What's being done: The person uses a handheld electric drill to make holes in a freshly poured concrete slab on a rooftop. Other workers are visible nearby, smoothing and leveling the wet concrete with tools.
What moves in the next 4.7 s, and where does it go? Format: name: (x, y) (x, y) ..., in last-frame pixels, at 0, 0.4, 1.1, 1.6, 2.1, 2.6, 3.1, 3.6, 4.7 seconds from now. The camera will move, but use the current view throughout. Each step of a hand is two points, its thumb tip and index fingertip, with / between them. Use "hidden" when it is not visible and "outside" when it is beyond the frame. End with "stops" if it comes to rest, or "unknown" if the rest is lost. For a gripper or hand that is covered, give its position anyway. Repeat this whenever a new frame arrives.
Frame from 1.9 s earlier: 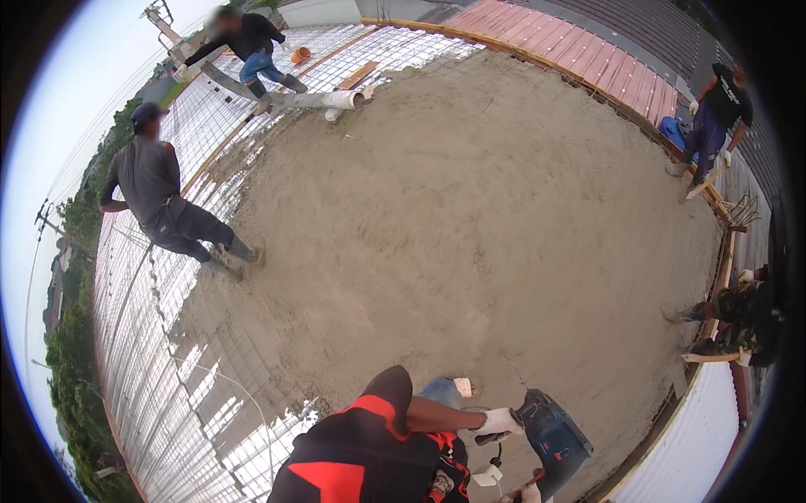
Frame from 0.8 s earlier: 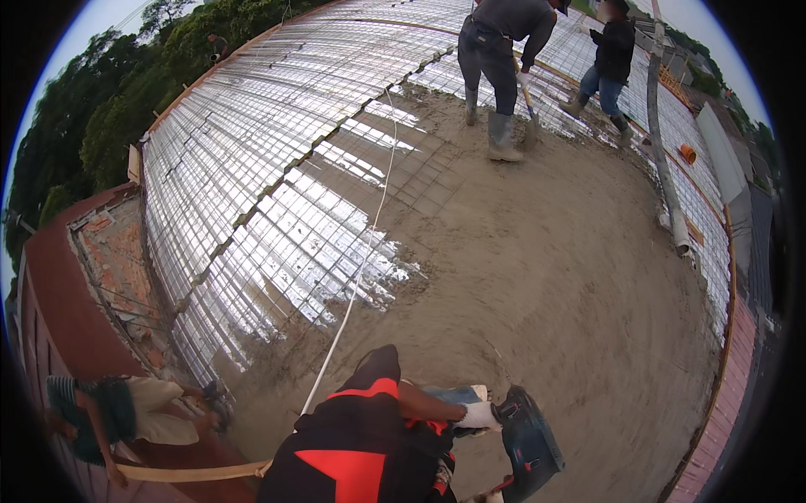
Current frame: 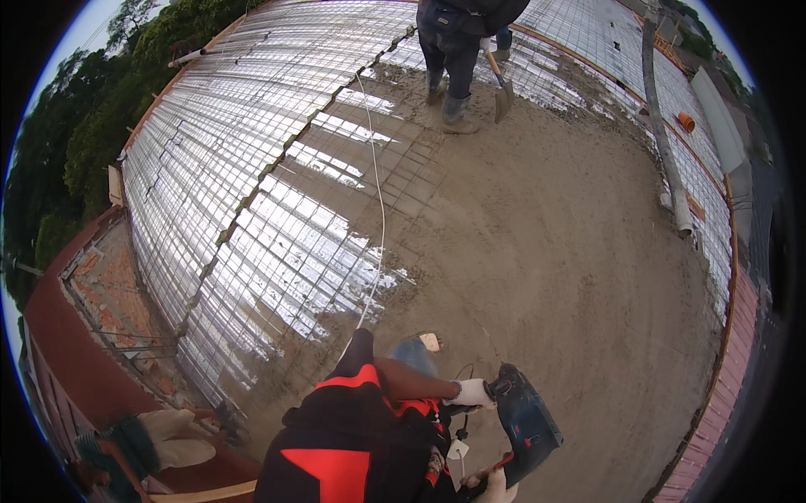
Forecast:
blue corded electric drill: (525, 420) (513, 437) (497, 484) (510, 475) (499, 446) (502, 453) (576, 465) (566, 453) (527, 430)
left hand: (495, 406)/(483, 406) (471, 409)/(464, 410) (475, 455)/(468, 450) (487, 449)/(481, 447) (478, 424)/(484, 425) (467, 415)/(474, 418) (511, 443)/(502, 441) (510, 444)/(501, 441) (509, 412)/(505, 412)
right hand: (496, 467)/(501, 457) (478, 479)/(484, 471) outside (477, 501)/(484, 494) (482, 483)/(482, 479) (498, 487)/(494, 482) (564, 477)/(554, 474) (565, 447)/(557, 446) (532, 434)/(523, 433)

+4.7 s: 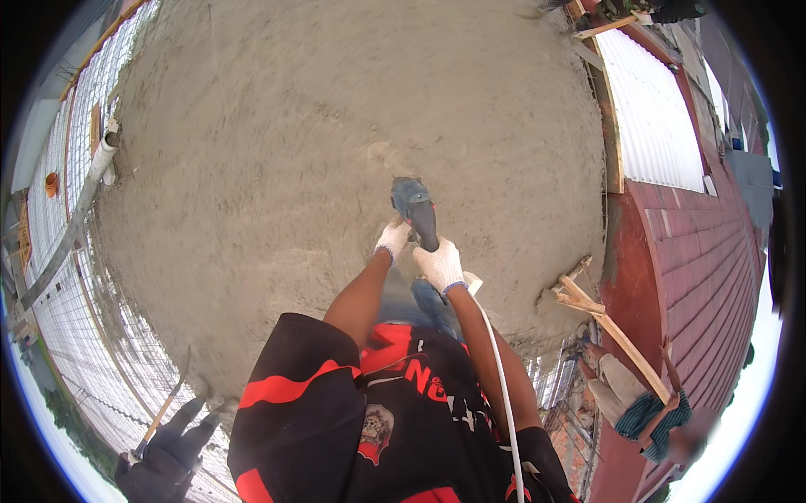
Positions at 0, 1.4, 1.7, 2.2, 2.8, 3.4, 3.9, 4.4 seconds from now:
blue corded electric drill: (413, 204) (414, 214) (412, 220) (380, 220) (384, 229) (379, 243) (380, 245) (400, 252)
left hand: (407, 222)/(409, 217) (413, 221)/(410, 217) (408, 225)/(407, 222) (394, 222)/(395, 221) (391, 230)/(393, 230) (385, 243)/(387, 243) stops
right hand: (417, 248)/(422, 245) (417, 262)/(422, 256) (412, 267)/(415, 258) (387, 267)/(396, 255) (393, 277)/(399, 267) (389, 289)/(396, 277) (389, 292)/(396, 281) (398, 299)/(400, 294)

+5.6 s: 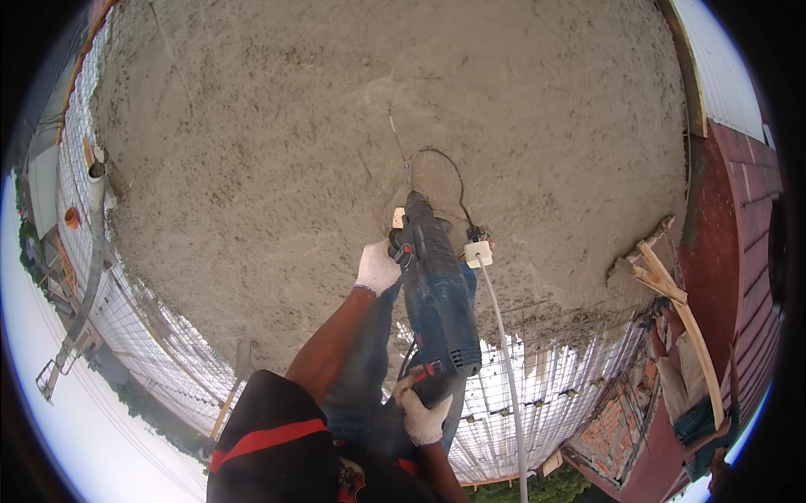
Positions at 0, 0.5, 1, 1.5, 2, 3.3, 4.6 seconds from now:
blue corded electric drill: (436, 296) (426, 267) (398, 240) (407, 228) (401, 225) (420, 225) (400, 202)
left hand: (406, 251)/(397, 250) (396, 233)/(393, 232) (395, 221)/(401, 222) (400, 208)/(406, 207) (400, 208)/(407, 205) (397, 201)/(406, 196) (375, 176)/(389, 172)
right hand: (403, 391)/(411, 372) (394, 358)/(397, 350) (382, 340)/(390, 326) (393, 330)/(403, 313) (398, 334)/(407, 316) (406, 331)/(414, 319) (399, 318)/(409, 300)

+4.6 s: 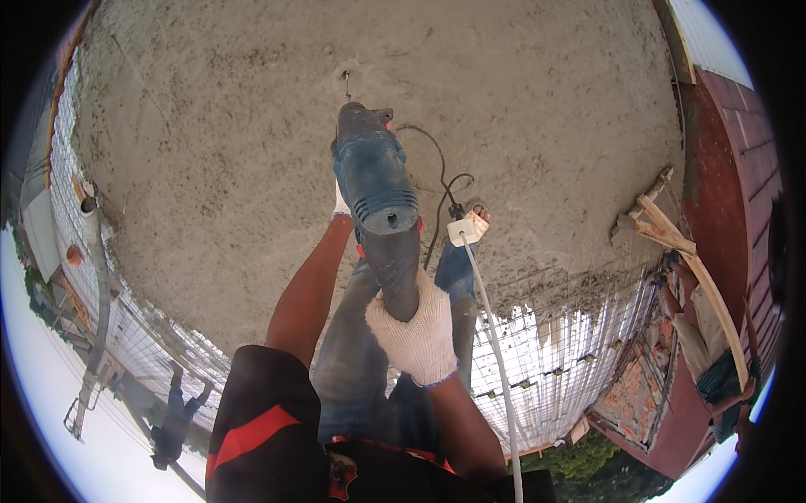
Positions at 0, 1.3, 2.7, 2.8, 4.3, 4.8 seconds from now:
blue corded electric drill: (374, 182) (403, 190) (410, 222) (411, 222) (369, 206) (409, 204)
left hand: (352, 161)/(365, 155) (377, 170)/(379, 171) (390, 199)/(395, 201) (390, 200)/(395, 201) unknown
right hand: (375, 300)/(385, 280) (397, 300)/(404, 289) (406, 332)/(412, 319) (404, 333)/(411, 320) (373, 322)/(382, 293) (401, 317)/(405, 297)

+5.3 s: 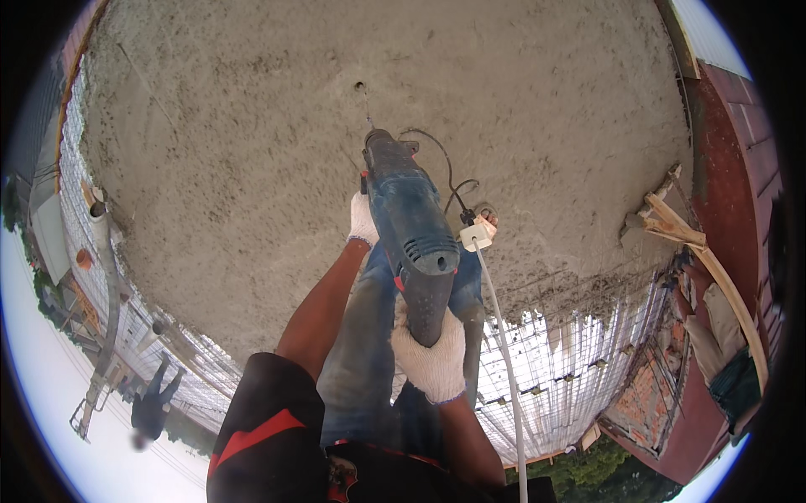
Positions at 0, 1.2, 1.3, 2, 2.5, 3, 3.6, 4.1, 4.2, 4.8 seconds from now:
blue corded electric drill: (411, 214) (394, 204) (399, 206) (413, 212) (395, 217) (383, 219) (390, 218) (410, 222) (413, 221) (422, 210)
right hand: (399, 323)/(405, 309) (383, 318)/(392, 300) (385, 317)/(394, 301) (400, 323)/(407, 308) (386, 329)/(393, 315) (376, 330)/(384, 310) (376, 330)/(383, 309) (394, 330)/(400, 315) (395, 328)/(401, 315) (405, 319)/(407, 311)

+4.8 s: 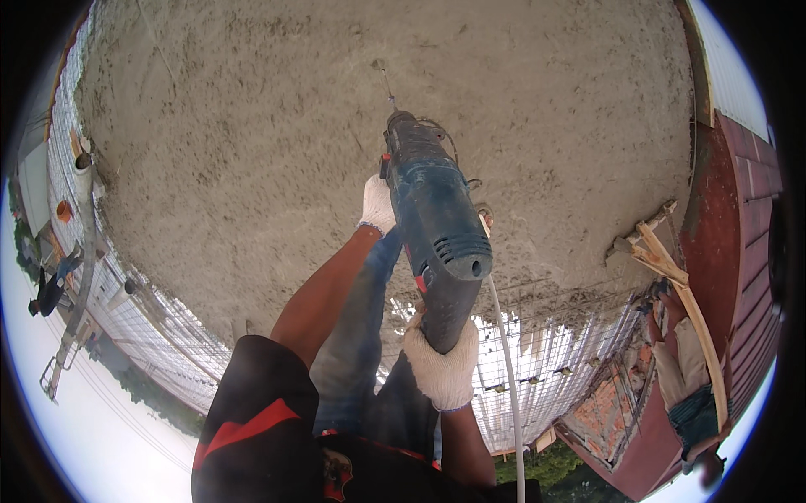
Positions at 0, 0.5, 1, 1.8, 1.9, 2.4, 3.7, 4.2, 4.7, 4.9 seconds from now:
blue corded electric drill: (435, 207) (436, 205) (436, 207) (438, 203) (434, 201) (435, 188) (444, 218) (428, 192) (414, 178) (428, 176)
left hand: (404, 182)/(405, 184) (405, 180)/(407, 181) (406, 182)/(407, 182) (408, 181)/(408, 182) (407, 179)/(407, 180) (398, 170)/(402, 173) (410, 173)/(411, 177) (395, 161)/(396, 164) (390, 167)/(386, 162) (398, 171)/(394, 170)
right hand: (413, 321)/(415, 313) (416, 320)/(418, 309) (417, 319)/(421, 306) (418, 318)/(421, 305) (416, 317)/(420, 305) (416, 312)/(418, 299) (418, 339)/(421, 328) (398, 325)/(413, 298) (398, 305)/(410, 281) (408, 302)/(417, 283)

